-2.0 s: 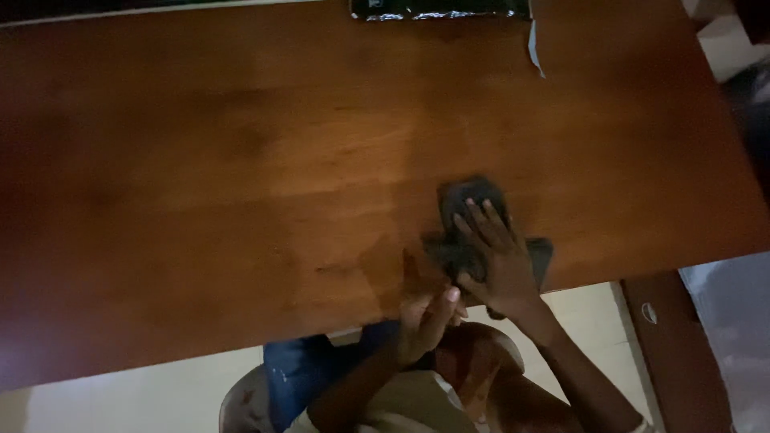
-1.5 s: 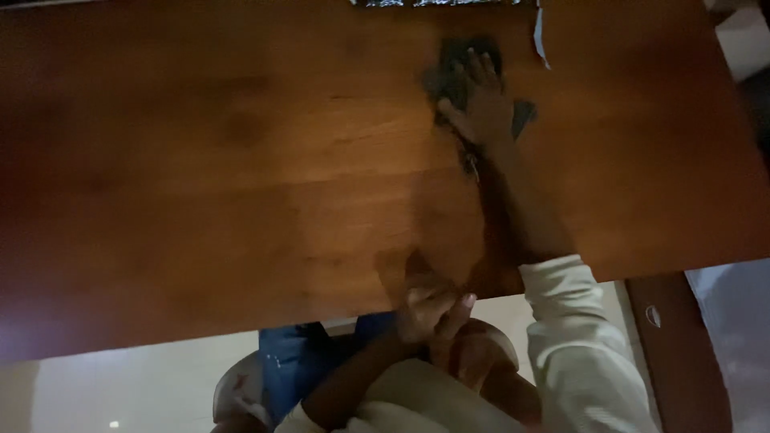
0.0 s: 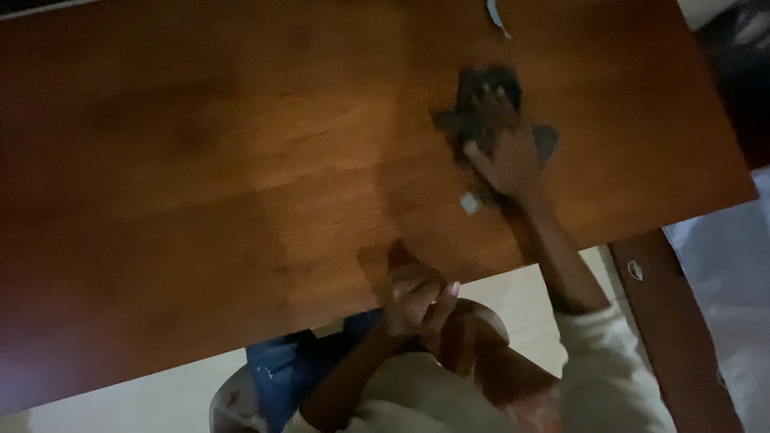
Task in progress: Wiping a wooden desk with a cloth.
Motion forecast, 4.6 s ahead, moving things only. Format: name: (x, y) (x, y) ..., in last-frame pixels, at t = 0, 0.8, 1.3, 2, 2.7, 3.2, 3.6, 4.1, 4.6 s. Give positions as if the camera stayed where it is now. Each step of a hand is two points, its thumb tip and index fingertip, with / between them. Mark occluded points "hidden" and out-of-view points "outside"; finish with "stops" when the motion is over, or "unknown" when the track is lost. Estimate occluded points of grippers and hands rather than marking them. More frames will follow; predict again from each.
dark gray cloth: (493, 124) (514, 99) (523, 97) (548, 188) (574, 76) (552, 175) (576, 173) (602, 85) (593, 167)
left hand: (454, 284)/(442, 293) (503, 276)/(492, 299) (508, 285)/(483, 298) (533, 283)/(533, 293) (542, 272)/(514, 285) (542, 265)/(516, 281) (539, 251)/(530, 273) (540, 252)/(531, 270) (535, 258)/(525, 276)
right hand: (463, 143)/(479, 96) (481, 114)/(500, 67) (492, 109)/(513, 64) (514, 212)/(532, 161) (540, 82)/(565, 42) (522, 192)/(545, 145) (542, 188)/(565, 140) (568, 84)/(602, 51) (554, 174)/(589, 132)

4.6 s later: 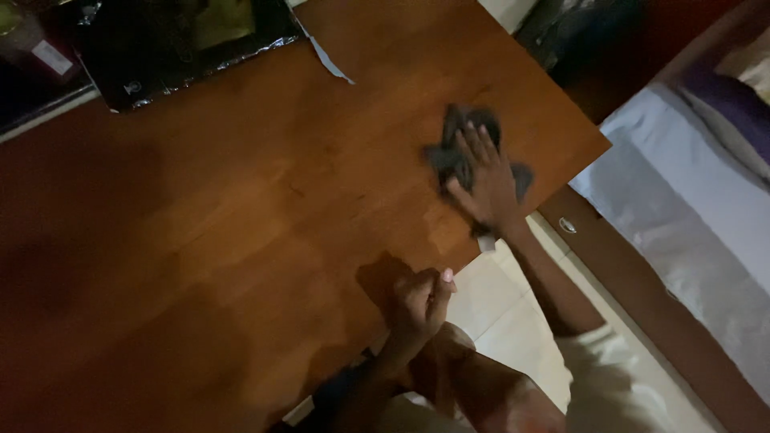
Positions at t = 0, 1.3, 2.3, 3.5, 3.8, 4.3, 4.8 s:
dark gray cloth: (474, 162) (508, 49) (419, 179) (163, 420) (295, 338) (384, 194) (22, 410)
left hand: (449, 272)/(449, 289) (448, 263)/(439, 284) (470, 351)/(463, 358) outside outside outside outside
right hand: (444, 180)/(459, 132) (472, 27)/(499, 38) (398, 213)/(391, 163) outside (294, 393)/(267, 334) (349, 208)/(368, 159) outside

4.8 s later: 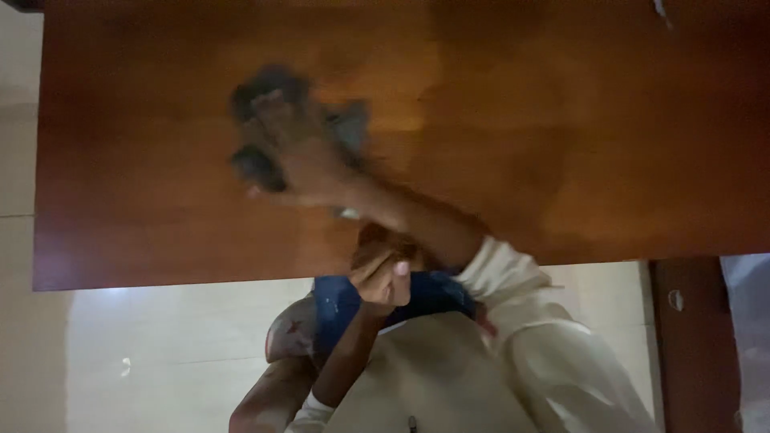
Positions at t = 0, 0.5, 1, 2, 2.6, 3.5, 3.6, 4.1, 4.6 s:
dark gray cloth: (292, 130) (344, 198) (689, 175) (710, 184) (648, 230) (664, 249) (615, 257) (651, 254) (591, 256)
left hand: (399, 256)/(406, 253) (418, 269)/(410, 271) (426, 250)/(419, 260) (426, 241)/(423, 252) (421, 249)/(417, 257) (415, 264)/(410, 269) (409, 266)/(407, 270) (433, 261)/(424, 267) (464, 281)/(459, 288)
right hand: (255, 194)/(250, 121) (345, 263)/(314, 216) (667, 183)/(703, 150) (660, 182)/(719, 158) (605, 251)/(649, 220) (665, 274)/(681, 245) (630, 287)/(635, 258) (680, 259)/(685, 248) (583, 284)/(596, 253)

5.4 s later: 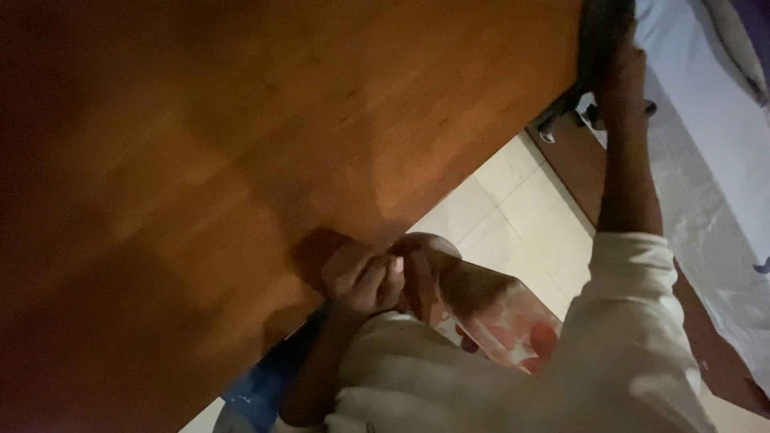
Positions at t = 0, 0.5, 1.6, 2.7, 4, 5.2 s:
dark gray cloth: (602, 48) (585, 93) (339, 272) (97, 343) outside (308, 216)
left hand: (400, 257)/(393, 259) (396, 244)/(389, 255) (347, 332)/(275, 277) (148, 361)/(113, 346) outside (343, 270)/(328, 232)
right hand: (581, 61)/(602, 26) (577, 98)/(613, 67) (377, 281)/(386, 219) (140, 390)/(136, 331) outside/(122, 419) (324, 253)/(308, 219)

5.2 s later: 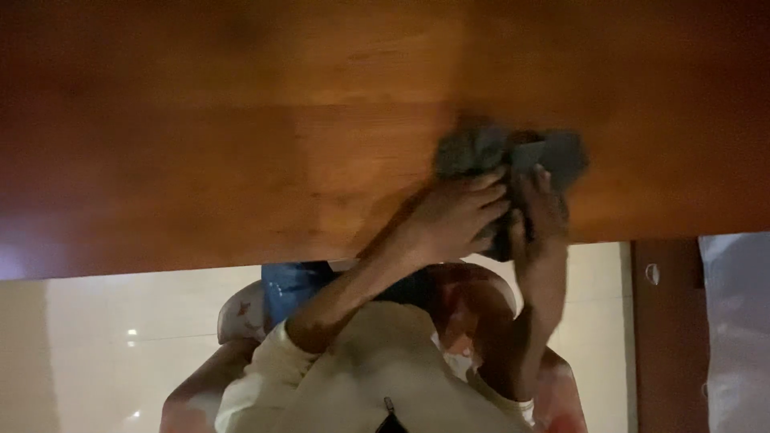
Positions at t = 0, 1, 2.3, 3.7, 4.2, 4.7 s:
dark gray cloth: (510, 174) (436, 123) (412, 205) (469, 186) (681, 180) (511, 160)
left hand: (491, 238)/(500, 200) (448, 201)/(437, 165) (411, 272)/(396, 232) (355, 247)/(349, 245) (367, 245)/(355, 240) (360, 242)/(348, 234)
right hand: (517, 210)/(524, 174) (446, 157)/(434, 126) (396, 278)/(404, 198) (443, 230)/(431, 198) (650, 189)/(696, 166) (496, 206)/(499, 173)

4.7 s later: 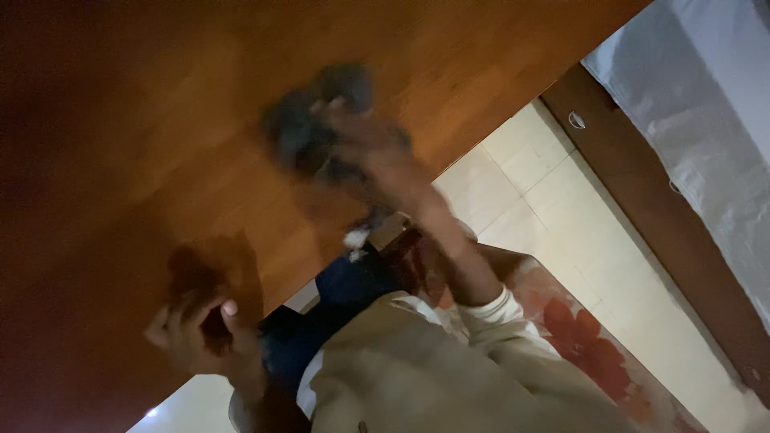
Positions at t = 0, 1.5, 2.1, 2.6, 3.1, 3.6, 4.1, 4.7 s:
dark gray cloth: (331, 130) (242, 175) (257, 163) (243, 193) (236, 187) (241, 187) (248, 193) (189, 206)
left hand: (227, 295)/(221, 292) (247, 232)/(223, 237) (252, 226)/(247, 214) (239, 264)/(223, 245) (232, 238)/(226, 218) (232, 253)/(231, 230) (241, 256)/(236, 235) (238, 280)/(232, 282)
right hand: (350, 176)/(327, 149) (270, 237)/(229, 208) (275, 222)/(246, 184) (278, 240)/(237, 207) (267, 235)/(233, 198) (263, 236)/(234, 200) (265, 249)/(228, 198) (207, 260)/(172, 209)

